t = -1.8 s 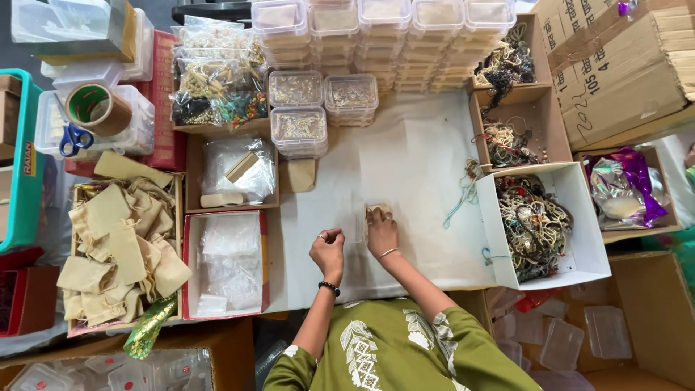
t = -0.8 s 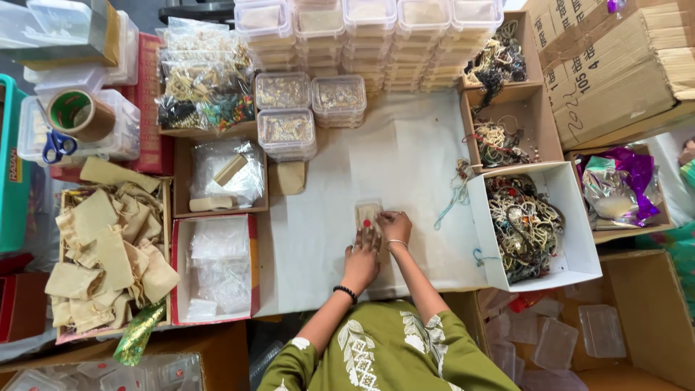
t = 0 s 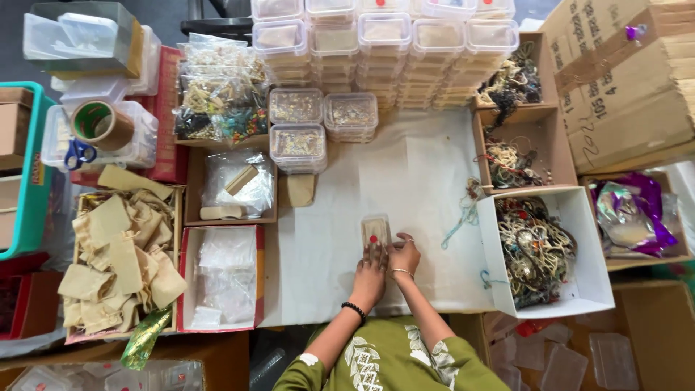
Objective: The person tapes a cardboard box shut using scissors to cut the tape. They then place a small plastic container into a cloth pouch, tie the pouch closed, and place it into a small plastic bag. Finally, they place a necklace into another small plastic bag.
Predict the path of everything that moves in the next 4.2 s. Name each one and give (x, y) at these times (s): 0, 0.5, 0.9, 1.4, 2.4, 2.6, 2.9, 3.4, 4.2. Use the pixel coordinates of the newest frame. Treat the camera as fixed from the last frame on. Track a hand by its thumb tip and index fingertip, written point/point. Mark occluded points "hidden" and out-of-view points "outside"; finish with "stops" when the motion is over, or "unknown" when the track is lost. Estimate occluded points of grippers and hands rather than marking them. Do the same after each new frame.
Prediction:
clear plastic container with red sticker and pouch inside: (376, 237) (372, 236) (452, 137) stops
beige cloth pouch: (300, 190) (300, 190) (298, 186) (375, 238) (383, 255) (382, 253) (385, 254) (383, 256) (377, 250)
left hand: (378, 273)/(383, 250) (344, 236)/(346, 228) (316, 205)/(309, 187) (357, 264)/(358, 248) (373, 235)/(374, 232) (365, 232)/(369, 232) (367, 234)/(368, 232) (369, 243)/(369, 238) (369, 253)/(370, 249)
right hand: (386, 242)/(396, 234) (381, 239)/(392, 226) (420, 199)/(417, 197) (412, 244)/(411, 237) (373, 228)/(370, 219) (374, 228)/(370, 219) (374, 233)/(373, 226) (381, 236)/(378, 235) (388, 245)/(380, 239)

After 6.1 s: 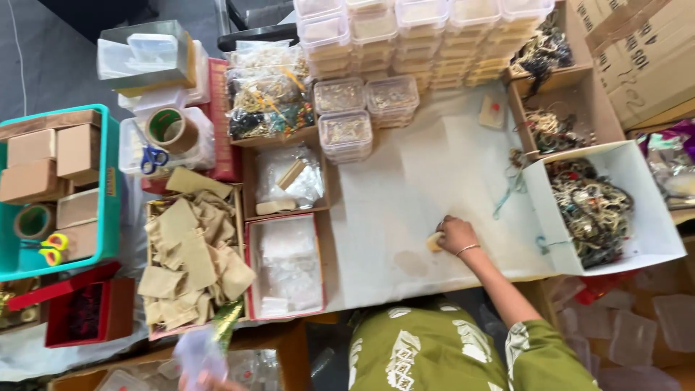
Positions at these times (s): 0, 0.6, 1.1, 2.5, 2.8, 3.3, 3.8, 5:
beige cloth pouch: (435, 241) (471, 225) (489, 232) (452, 216) (449, 219) (463, 224) (465, 226) hidden
clear plastic container with hinged lid: (201, 356) (435, 224) (442, 230) (442, 227) (436, 230) (448, 232) (448, 236) (451, 101)
left hand: (244, 356)/(236, 351) (440, 232)/(445, 222) (434, 215)/(406, 199) (443, 219)/(438, 203) (437, 223)/(429, 208) (451, 218)/(442, 202) (447, 221)/(436, 208) (429, 231)/(428, 227)
right hand: (443, 238)/(439, 232) (484, 225)/(470, 216) (504, 229)/(490, 221) (465, 210)/(455, 192) (478, 234)/(460, 197) (476, 220)/(470, 200) (479, 220)/(472, 203) (461, 203)/(450, 202)

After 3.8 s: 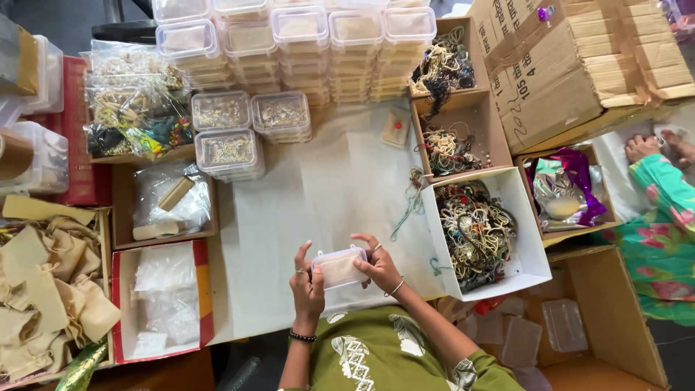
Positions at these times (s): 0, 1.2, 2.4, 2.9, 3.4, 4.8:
clear plastic container with hinged lid: (340, 268) (344, 129) stops
left hand: (317, 266)/(312, 249) (306, 272)/(307, 266) unknown
right hand: (356, 261)/(354, 241) (346, 238)/(340, 235) (309, 308)/(304, 254) (317, 312)/(307, 255) (313, 315)/(304, 254) (291, 313)/(286, 258)

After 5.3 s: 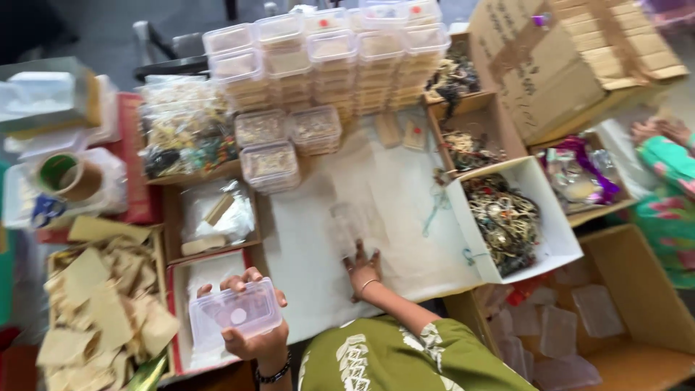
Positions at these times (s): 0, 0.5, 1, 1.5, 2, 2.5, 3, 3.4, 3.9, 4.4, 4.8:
clear plastic container with red sticker and pouch inside: (415, 134) (415, 134) (415, 134) (415, 134) (415, 134) (400, 117) (362, 116) stops
clear plastic container with hinged lid: (388, 129) (388, 129) (380, 114) (362, 117) (356, 130) (356, 130) hidden hidden hidden hidden hidden
empty clear plastic container: (236, 312) (263, 289) (281, 274) stops
empty clear plastic container with red sticker: (343, 234) (343, 234) (343, 234) (343, 234) (343, 234) (343, 234) (341, 217) (274, 245) (286, 241) stops
empty clear plastic container: (362, 220) (362, 220) (362, 220) (362, 220) (362, 220) (362, 220) (348, 212) (276, 215) (288, 204) stops
cream cord necklace with white pendant: hidden hidden hidden hidden hidden hidden (466, 133) (467, 131) (493, 97) (467, 129) (494, 94)
left hand: (241, 328)/(211, 286) (336, 284)/(312, 259) (355, 281)/(332, 269) (351, 278)/(331, 265) (346, 288)/(328, 272) (370, 310)/(361, 301) (387, 228)/(370, 208) (303, 223)/(288, 226) (290, 229)/(296, 221) (286, 240)/(288, 234) (337, 203)/(341, 199)
right hand: (356, 302)/(347, 254) (379, 234)/(372, 231) (369, 128)/(383, 108) (362, 137)/(359, 126) (375, 137)/(381, 125) (396, 143)/(404, 124) (453, 130)/(447, 113) (490, 129)/(485, 121) (520, 83)/(514, 78) (456, 119)/(454, 116) (495, 78)/(488, 73)

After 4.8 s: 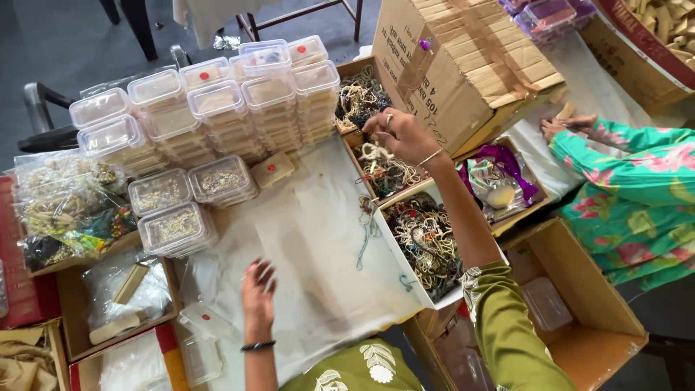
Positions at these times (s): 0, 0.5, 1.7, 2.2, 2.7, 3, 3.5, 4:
cream cord necklace with white pendant: (375, 154) (295, 262) (286, 281) (281, 282) (275, 281) (279, 271) (264, 299) (264, 299)
yellow beaded necklace with round pendant: hidden (351, 146) (371, 185) (324, 281) (312, 299) stops
cream beaded necklace: hidden hidden hidden (365, 165) (379, 182) (363, 163) (315, 239) (284, 259)
left hand: (252, 269)/(259, 261) (278, 246)/(293, 237) (288, 269)/(288, 264) (315, 265)/(327, 264) (298, 304)/(292, 297) (295, 287)/(280, 279) (283, 269)/(309, 268) (250, 289)/(268, 280)
right hand: (375, 136)/(368, 131) (346, 156)/(335, 141) (383, 173)/(383, 167) (373, 163)/(358, 152) (386, 164)/(387, 161) (384, 166)/(384, 162) (324, 223)/(322, 222) (301, 242)/(295, 240)

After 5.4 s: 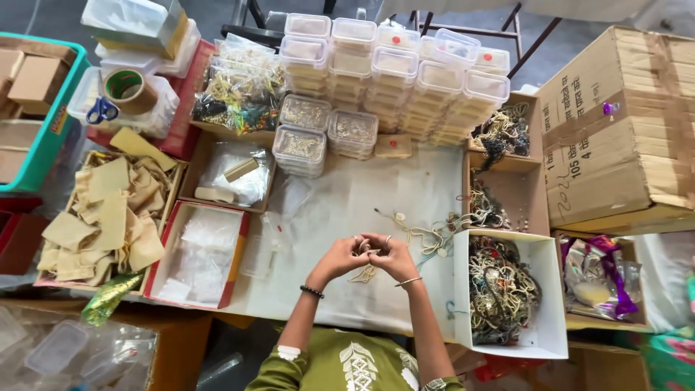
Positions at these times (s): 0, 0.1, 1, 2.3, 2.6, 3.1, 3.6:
cream beaded necklace: (366, 245) (363, 247) (353, 242) (386, 273) (385, 270) (387, 268) (395, 266)
small clear plastic bag: hidden hidden hidden hidden (197, 273) (213, 254) (299, 239)
left hand: (369, 257)/(367, 251) (365, 254)/(361, 247) (353, 248)/(350, 226) unknown
right hand: (367, 257)/(363, 237) (367, 252)/(367, 238) (360, 251)/(357, 244) (385, 268)/(383, 269) (384, 266)/(382, 267) (388, 265)/(385, 264) (391, 267)/(390, 269)

